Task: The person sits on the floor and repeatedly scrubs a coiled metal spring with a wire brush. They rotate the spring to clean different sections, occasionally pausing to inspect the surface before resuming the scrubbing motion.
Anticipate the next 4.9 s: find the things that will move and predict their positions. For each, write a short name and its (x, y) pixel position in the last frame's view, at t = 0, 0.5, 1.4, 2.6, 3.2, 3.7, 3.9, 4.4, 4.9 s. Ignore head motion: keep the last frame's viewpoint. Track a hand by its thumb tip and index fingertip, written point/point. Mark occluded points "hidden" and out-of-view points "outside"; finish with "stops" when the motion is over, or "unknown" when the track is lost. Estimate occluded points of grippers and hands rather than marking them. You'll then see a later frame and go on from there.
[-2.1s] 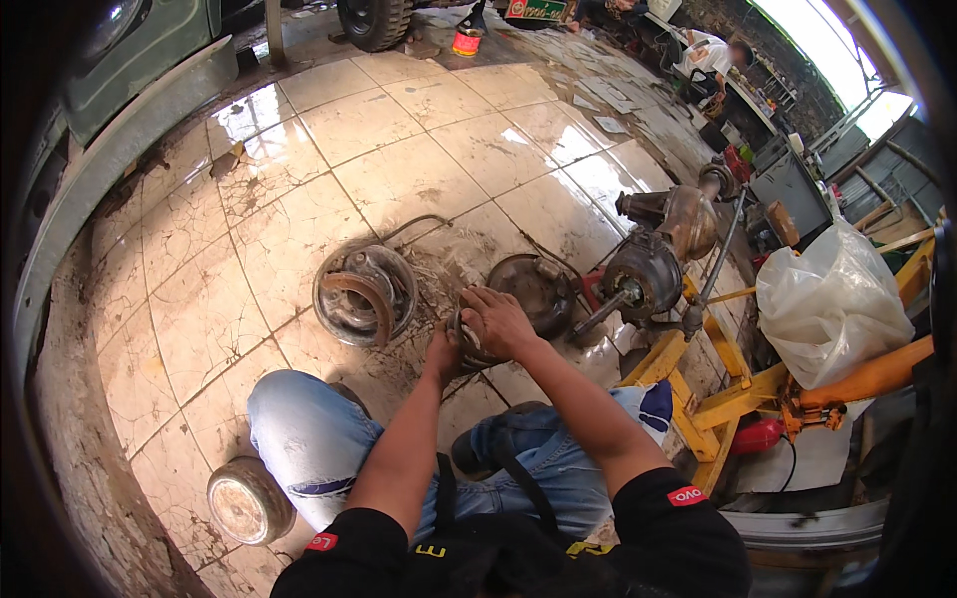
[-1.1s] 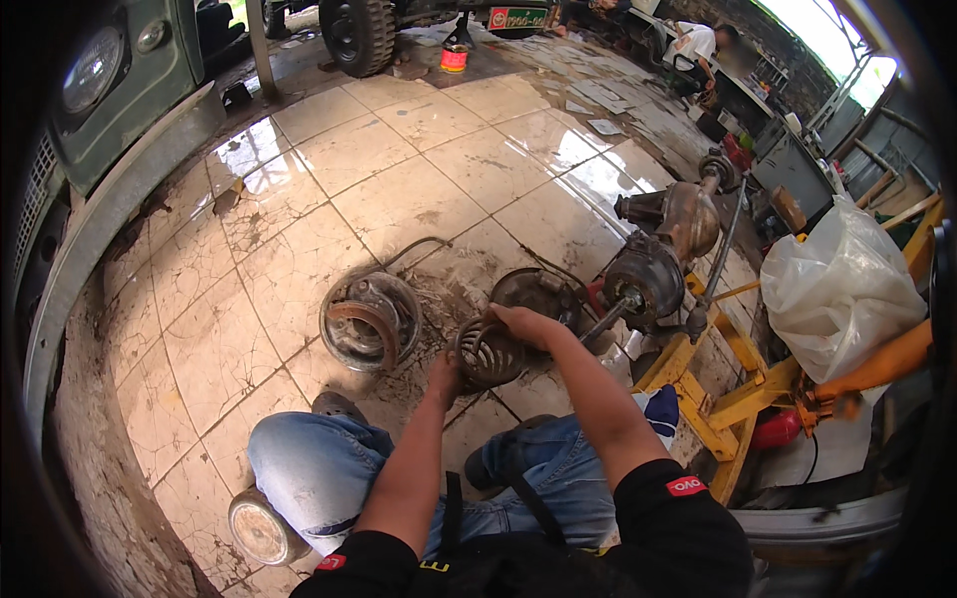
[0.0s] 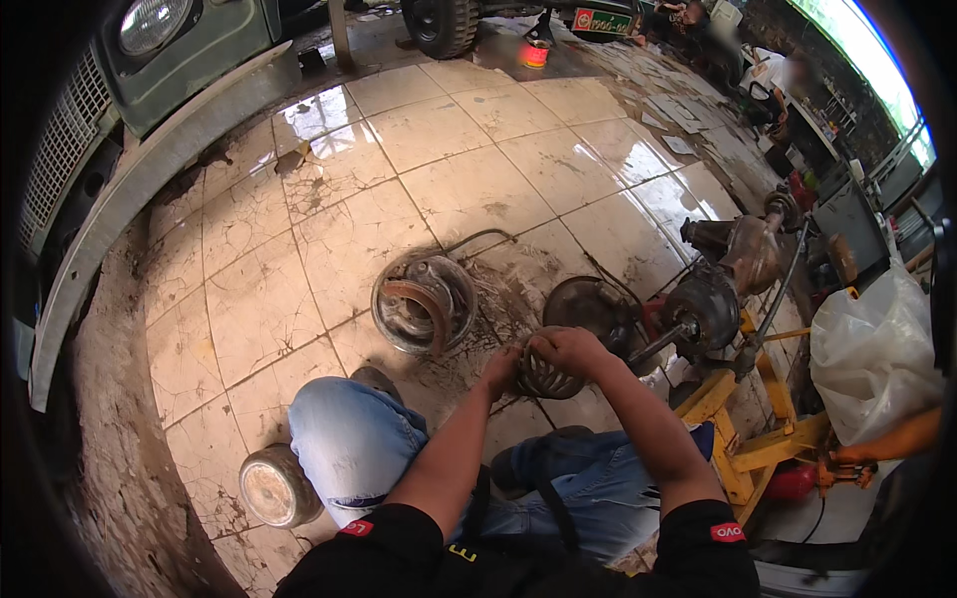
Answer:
rusty coil spring: (547, 366) (546, 366) (539, 360) (541, 343) (531, 353) (528, 356) (518, 359) (519, 341) (523, 361)
brown sandpaper sheet: hidden hidden hidden (560, 354) (564, 356) (568, 361) (550, 367) (532, 371) (559, 365)
left hand: (519, 342)/(526, 347) (512, 341)/(518, 346) (504, 351)/(509, 347) (521, 362)/(532, 370) (490, 349)/(497, 355) (483, 338)/(494, 347) (480, 340)/(493, 346) (480, 335)/(491, 339) (490, 360)/(500, 365)
right hand: (539, 341)/(545, 342) (544, 342)/(551, 346) (563, 320)/(552, 341) (595, 335)/(563, 333) (580, 345)/(559, 350) (577, 345)/(560, 348) (571, 350)/(551, 352) (546, 347)/(525, 353) (558, 352)/(549, 356)

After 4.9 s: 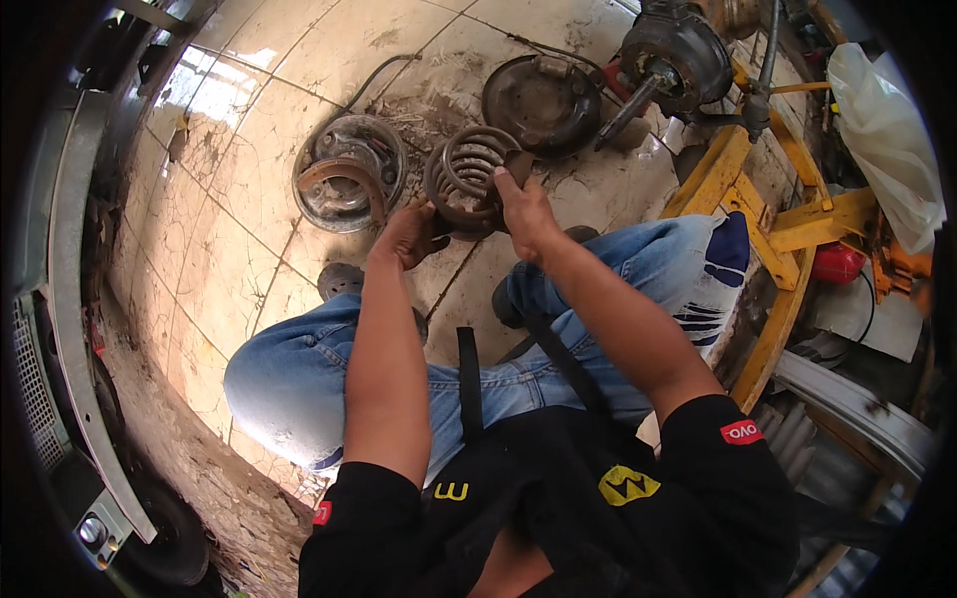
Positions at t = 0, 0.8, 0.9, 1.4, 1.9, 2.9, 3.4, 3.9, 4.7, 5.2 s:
rusty coil spring: (474, 181) (462, 190) (464, 190) (451, 181) (465, 184) (469, 180) (480, 179) (480, 180) (492, 172) (495, 169)
brown sandpaper sheet: (514, 170) (499, 164) (507, 150) (491, 156) (501, 165) (506, 161) (518, 143) (514, 168) (520, 177) (524, 154)
left hand: (435, 197)/(452, 197) (421, 193)/(432, 196) (420, 191)/(436, 194) (408, 193)/(423, 190) (416, 196)/(436, 196) (441, 219)/(457, 218) (446, 215)/(460, 212) (450, 214)/(463, 206) (456, 202)/(461, 198) (450, 203)/(461, 200)
right hand: (505, 155)/(500, 164) (485, 167)/(485, 174) (488, 156)/(488, 163) (480, 156)/(473, 168) (501, 141)/(479, 153) (495, 173)/(503, 163) (502, 163)/(509, 157) (505, 170)/(517, 157) (509, 175)/(516, 168) (500, 174)/(505, 164)

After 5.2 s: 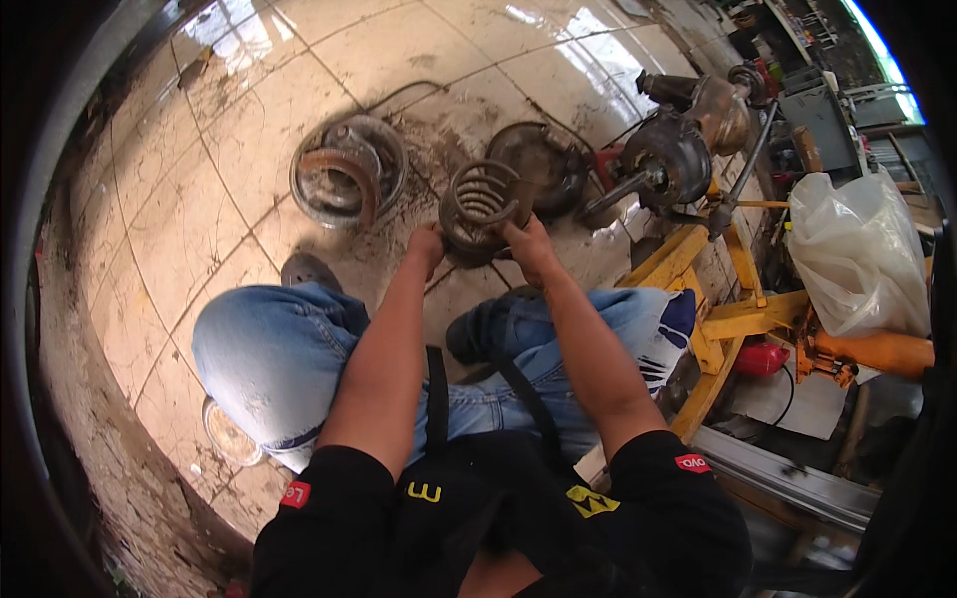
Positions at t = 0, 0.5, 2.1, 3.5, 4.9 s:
brown sandpaper sheet: (519, 205) (541, 187) hidden (456, 177) (488, 161)
left hand: (432, 230)/(441, 231) (439, 222)/(449, 228) (451, 220)/(458, 230) (455, 216)/(467, 227) (462, 224)/(472, 227)
right hand: (496, 216)/(498, 209) (520, 216)/(526, 199) (457, 227)/(463, 184) (448, 220)/(461, 174) (449, 202)/(467, 163)

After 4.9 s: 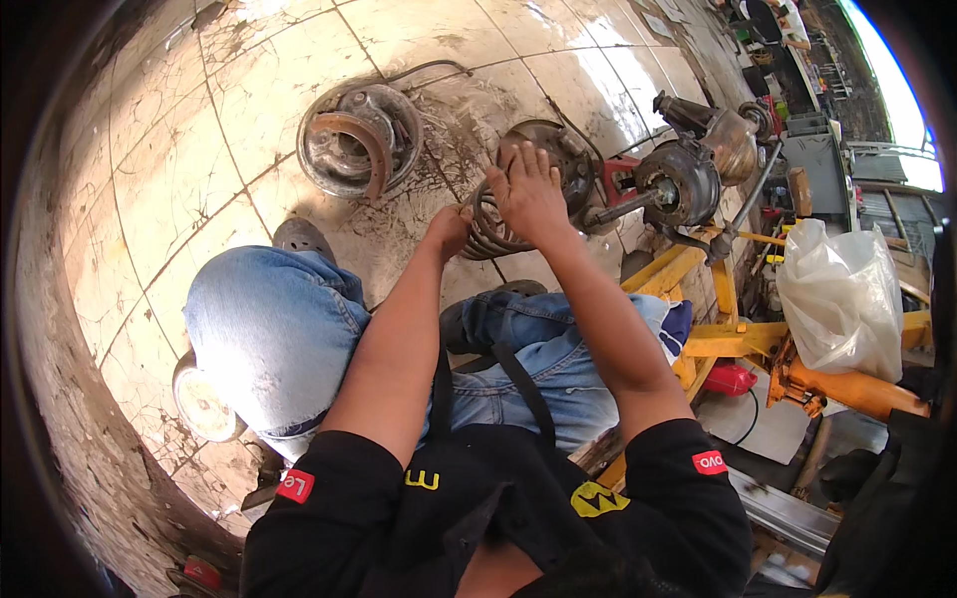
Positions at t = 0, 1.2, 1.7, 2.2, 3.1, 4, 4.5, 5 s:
rusty coil spring: (498, 218) (499, 208) (492, 205) (489, 203) (484, 202) (455, 213) (427, 212) (425, 188)
brown sandpaper sheet: (513, 154) (545, 197) (582, 194) (501, 197) (583, 188) (504, 182) (453, 205) (453, 199)
left hand: (466, 211)/(475, 216) (462, 207)/(466, 216) (458, 204)/(462, 213) (453, 204)/(458, 211) (456, 199)/(444, 178) (434, 194)/(448, 169) (402, 178)/(406, 157) (405, 151)/(406, 152)
right hand: (468, 188)/(489, 152) (551, 229)/(537, 195) (571, 215)/(572, 182) (529, 226)/(526, 195) (581, 200)/(572, 197) (523, 167)/(494, 168) (467, 185)/(455, 176) (487, 164)/(454, 170)

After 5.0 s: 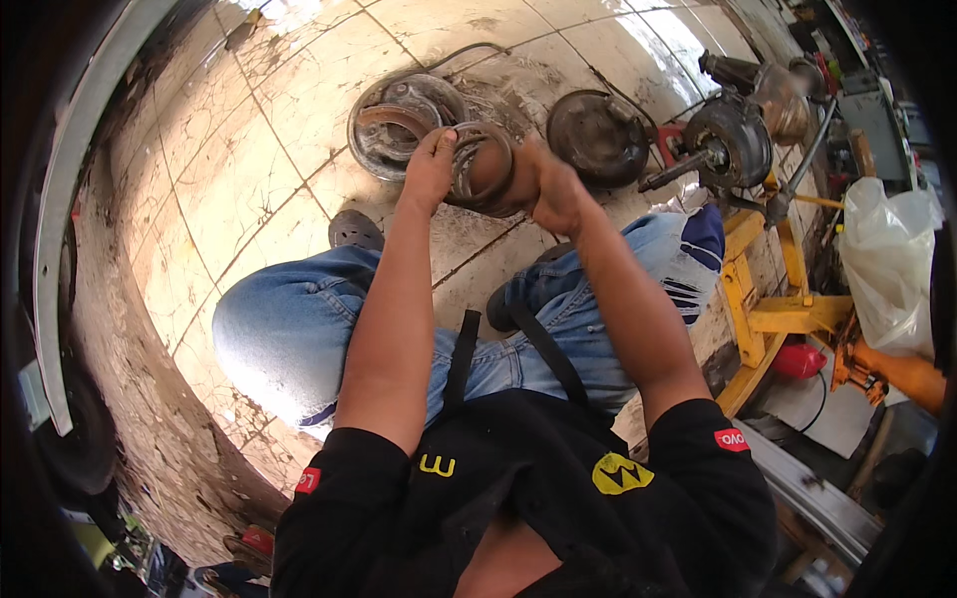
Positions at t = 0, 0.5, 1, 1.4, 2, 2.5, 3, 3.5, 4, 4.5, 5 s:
rusty coil spring: (477, 166) (487, 168) (484, 164) (483, 160) (480, 155) (480, 153) (474, 150) (482, 156) (472, 146) (468, 153) (477, 162)
brown sandpaper sheet: (501, 173) (511, 164) (503, 159) (504, 170) (498, 193) (490, 201) (496, 184) (508, 173) (515, 161) (519, 154) (505, 195)
left hand: (452, 132)/(455, 134) (458, 127)/(459, 130) (451, 127)/(454, 129) (452, 124)/(454, 124) (449, 126)/(441, 124) (446, 127)/(440, 125) (435, 126)/(437, 126) (467, 114)/(444, 105) (441, 113)/(438, 125) (439, 126)/(438, 130) (446, 131)/(443, 137)
right hand: (530, 137)/(499, 146) (547, 130)/(498, 142) (539, 132)/(482, 150) (559, 131)/(500, 141) (546, 145)/(489, 157) (549, 147)/(485, 162) (545, 141)/(496, 148) (524, 158)/(504, 143) (510, 187)/(504, 153) (526, 166)/(518, 133) (523, 161)/(498, 156)

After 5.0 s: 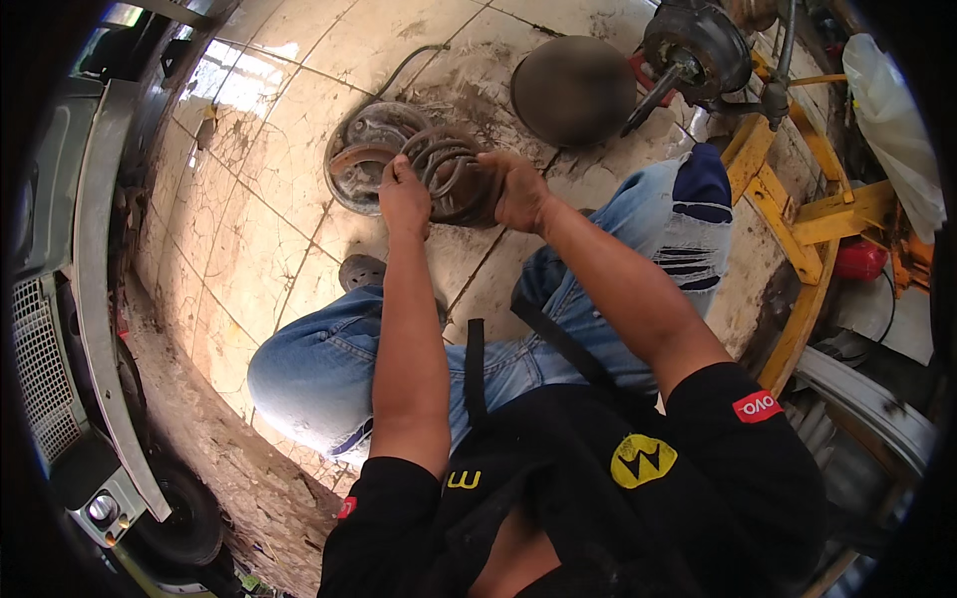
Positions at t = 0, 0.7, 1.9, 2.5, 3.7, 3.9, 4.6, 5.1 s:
rusty coil spring: (443, 172) (430, 178) (449, 164) (450, 176) (457, 188) (450, 190) (430, 171) (434, 166)
brown sandpaper sheet: (474, 196) (470, 205) (488, 183) (491, 164) (479, 158) (477, 166) (464, 171) (480, 170)
left hand: (398, 157)/(403, 161) (391, 165)/(385, 167) (406, 154)/(410, 149) (402, 162)/(405, 155) (420, 163)/(421, 157) (411, 165)/(411, 159) (391, 170)/(395, 164) (390, 173)/(389, 168)
right hand: (477, 157)/(454, 161) (480, 154)/(456, 166) (495, 175)/(480, 158) (490, 181)/(476, 172) (496, 122)/(452, 147) (495, 126)/(451, 151) (496, 131)/(455, 145) (490, 143)/(477, 155)

